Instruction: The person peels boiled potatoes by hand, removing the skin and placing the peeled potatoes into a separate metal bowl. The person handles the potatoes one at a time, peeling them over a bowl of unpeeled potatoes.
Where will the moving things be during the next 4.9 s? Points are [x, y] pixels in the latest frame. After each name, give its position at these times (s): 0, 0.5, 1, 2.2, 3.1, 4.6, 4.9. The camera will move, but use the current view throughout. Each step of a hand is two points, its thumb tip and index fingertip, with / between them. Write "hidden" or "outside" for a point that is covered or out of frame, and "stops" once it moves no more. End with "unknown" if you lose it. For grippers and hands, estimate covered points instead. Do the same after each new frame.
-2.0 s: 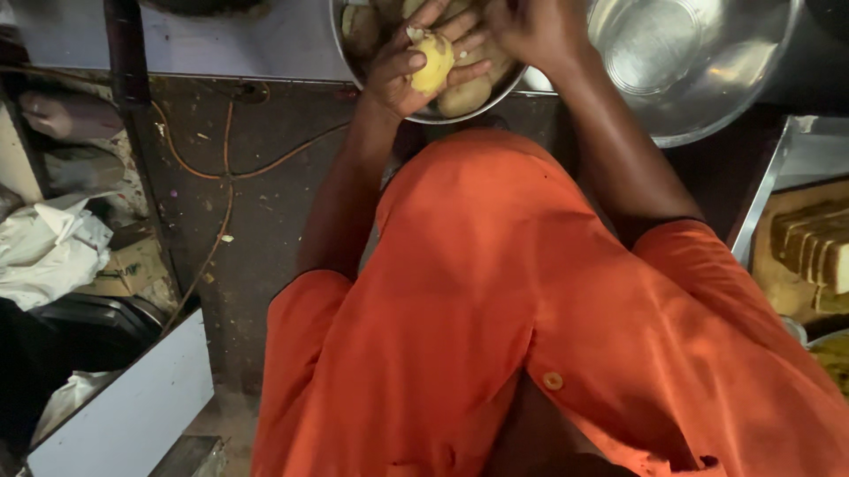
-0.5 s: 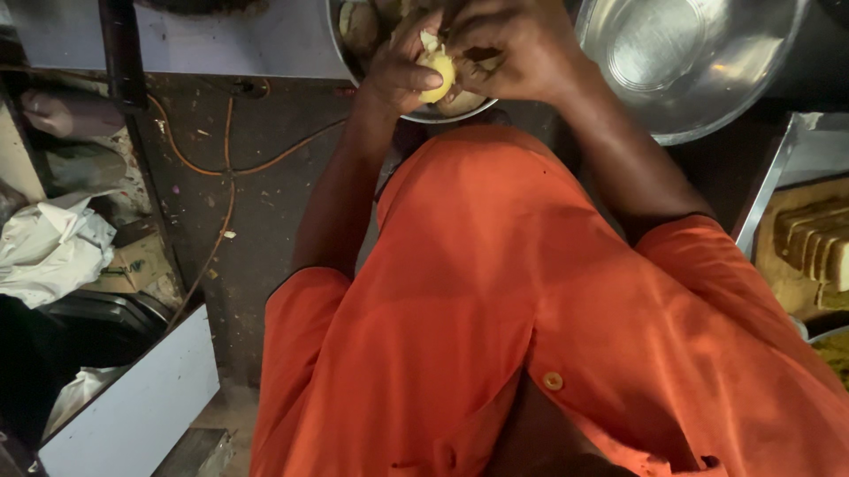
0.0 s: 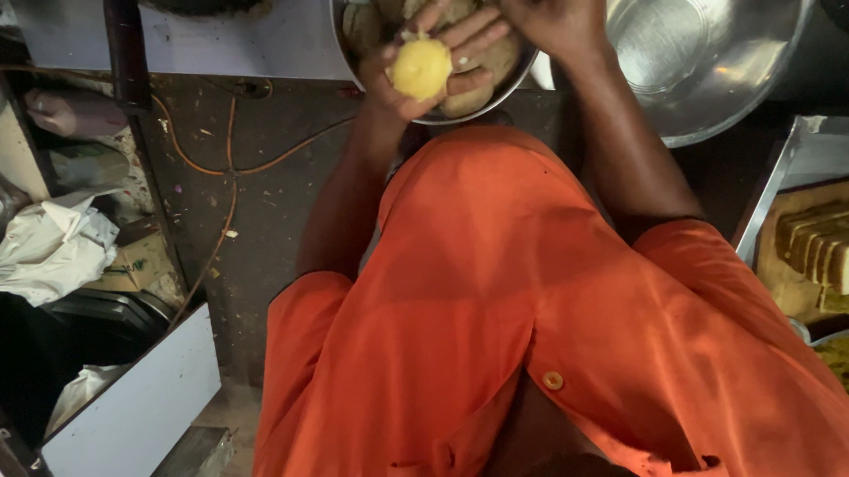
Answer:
small boiled potato: [422, 69] [422, 40] [605, 19] [585, 23] stops
large oblong boiled potato: hidden hidden hidden hidden [425, 55] [403, 55] [411, 57]
wide shiny steel bowl: [694, 48] [694, 48] [678, 60] [594, 9] stops
left hand: [390, 54]/outside [392, 1]/[422, 5] [555, 14]/[562, 22] [329, 67]/[331, 60] [431, 90]/[400, 45] [415, 70]/[406, 43] [415, 67]/[421, 44]

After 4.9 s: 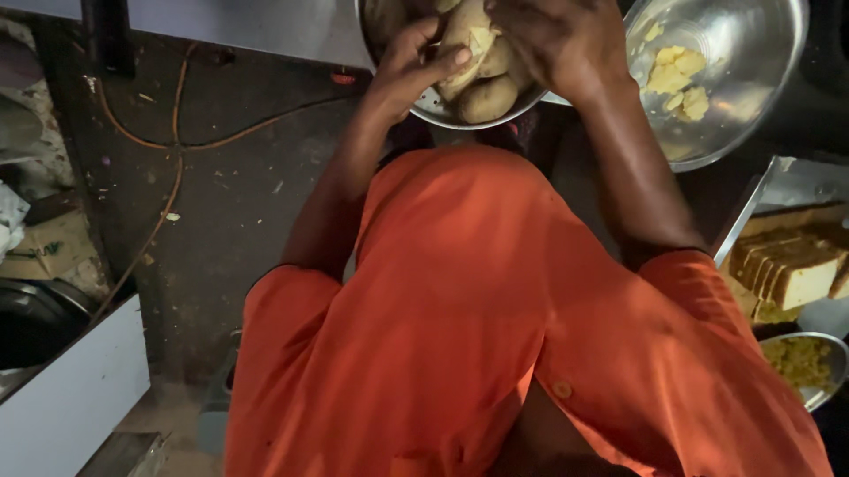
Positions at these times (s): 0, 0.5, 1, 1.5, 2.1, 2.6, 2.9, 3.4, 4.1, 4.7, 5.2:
large oblong boiled potato: [466, 45] [472, 55] [464, 34] [453, 14] [447, 2] [455, 16] [462, 21] [463, 17] [469, 34] [464, 36] [445, 29]
left hand: [466, 56]/[470, 30] [478, 70]/[477, 44] [445, 52]/[456, 6] [435, 13]/outside [445, 20]/outside [420, 17]/outside [438, 18]/outside [449, 19]/outside [432, 10]/[466, 3] [437, 21]/[447, 13] [408, 10]/outside
right hand: [513, 30]/[500, 13] [514, 47]/[521, 28] [554, 11]/outside [492, 28]/[499, 13] [483, 23]/[484, 13] outside [518, 18]/[519, 8] [495, 36]/[497, 22] [502, 22]/[509, 7] [506, 22]/[510, 1] [533, 0]/outside

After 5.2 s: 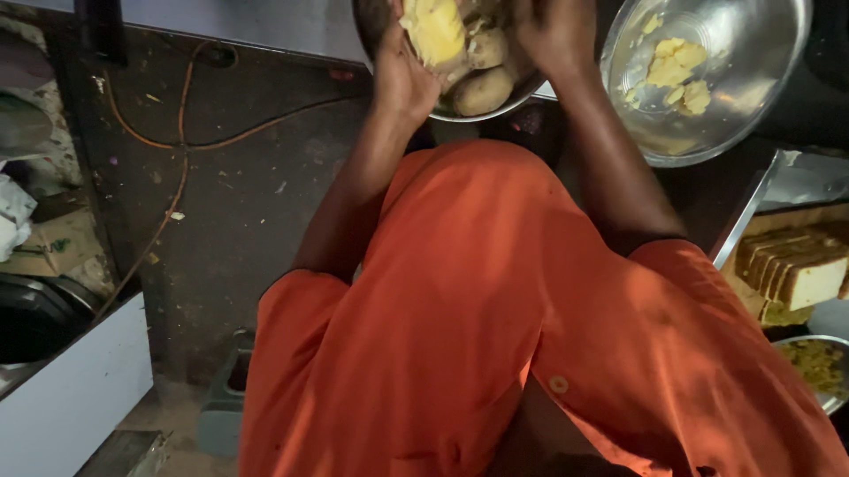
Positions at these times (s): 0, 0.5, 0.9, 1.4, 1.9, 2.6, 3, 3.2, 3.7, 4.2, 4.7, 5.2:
large oblong boiled potato: [434, 29] [441, 6] [432, 4] outside outside outside outside outside [410, 5] stops
left hand: [395, 11]/outside outside outside outside/[413, 2] outside outside outside outside outside outside outside outside
right hand: outside [464, 26]/[472, 3] [441, 1]/outside [452, 27]/[443, 11] [481, 54]/[484, 41] [462, 29]/outside [463, 14]/outside [465, 10]/[473, 1] [503, 11]/[502, 3] [480, 12]/outside [469, 22]/[469, 10] outside

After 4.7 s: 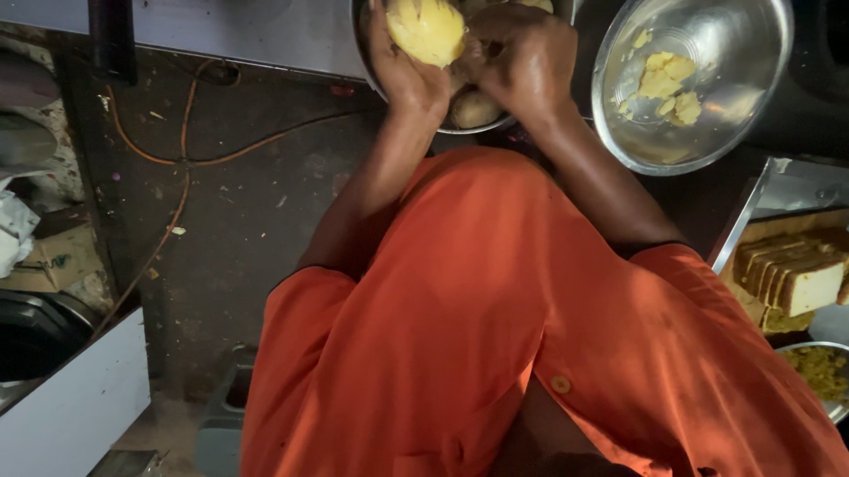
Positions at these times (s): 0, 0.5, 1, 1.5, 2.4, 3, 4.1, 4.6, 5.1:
large oblong boiled potato: [426, 29] [422, 28] [457, 19] [513, 17] [486, 19] [488, 21] [520, 25] [496, 30] [471, 43]
left hand: [372, 12]/outside [367, 6]/outside [410, 10]/outside [459, 24]/outside [468, 14]/[462, 4] [464, 19]/[459, 4] [431, 31]/[423, 17] [458, 28]/[454, 1] [451, 47]/[479, 37]
right hand: [475, 43]/[475, 32] [519, 13]/[532, 6] [465, 61]/[478, 7] [502, 41]/outside [463, 42]/outside [467, 42]/outside [513, 43]/outside [507, 50]/[512, 2] [480, 70]/[483, 32]

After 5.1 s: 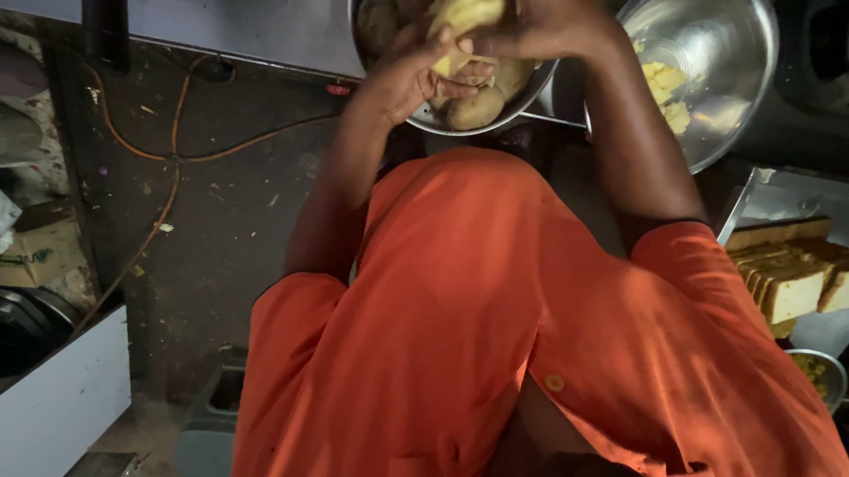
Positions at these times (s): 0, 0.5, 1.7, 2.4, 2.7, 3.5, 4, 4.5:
large oblong boiled potato: [463, 24] [436, 20] [427, 3] [440, 1] outside [452, 10] [470, 16] outside
left hand: [443, 28]/[471, 17] [423, 26]/[443, 2] [402, 3]/outside outside [400, 3]/outside [428, 6]/outside [437, 7]/outside outside
right hand: [473, 52]/[475, 12] [480, 6]/outside [446, 18]/[453, 4] unknown

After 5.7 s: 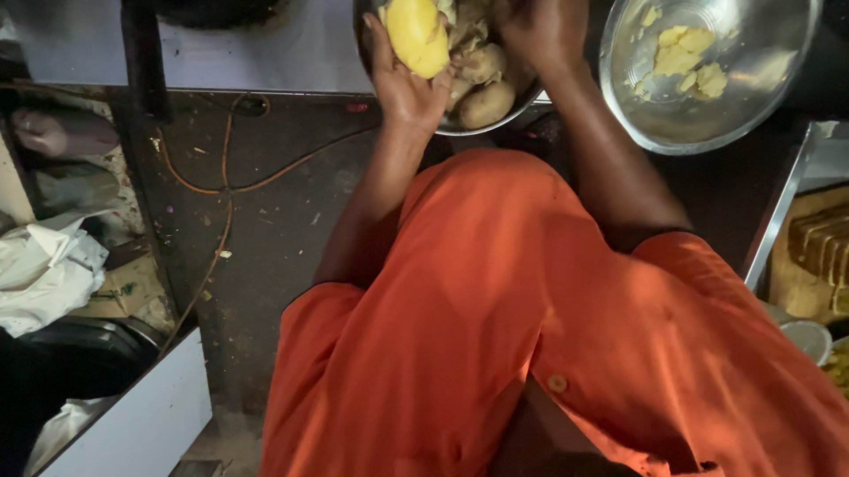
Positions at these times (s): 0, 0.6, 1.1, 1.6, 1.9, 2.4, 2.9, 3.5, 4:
large oblong boiled potato: [417, 34] [426, 29] [427, 42] [409, 17] [399, 10] [401, 11] [401, 19] [399, 28] [396, 31]
left hand: [367, 25]/[416, 3] [375, 24]/[415, 2] [363, 27]/[425, 4] [343, 15]/outside [335, 12]/outside [346, 12]/outside [353, 18]/outside [334, 1]/outside outside
right hand: outside [455, 32]/[454, 14] [469, 22]/[473, 21] unknown

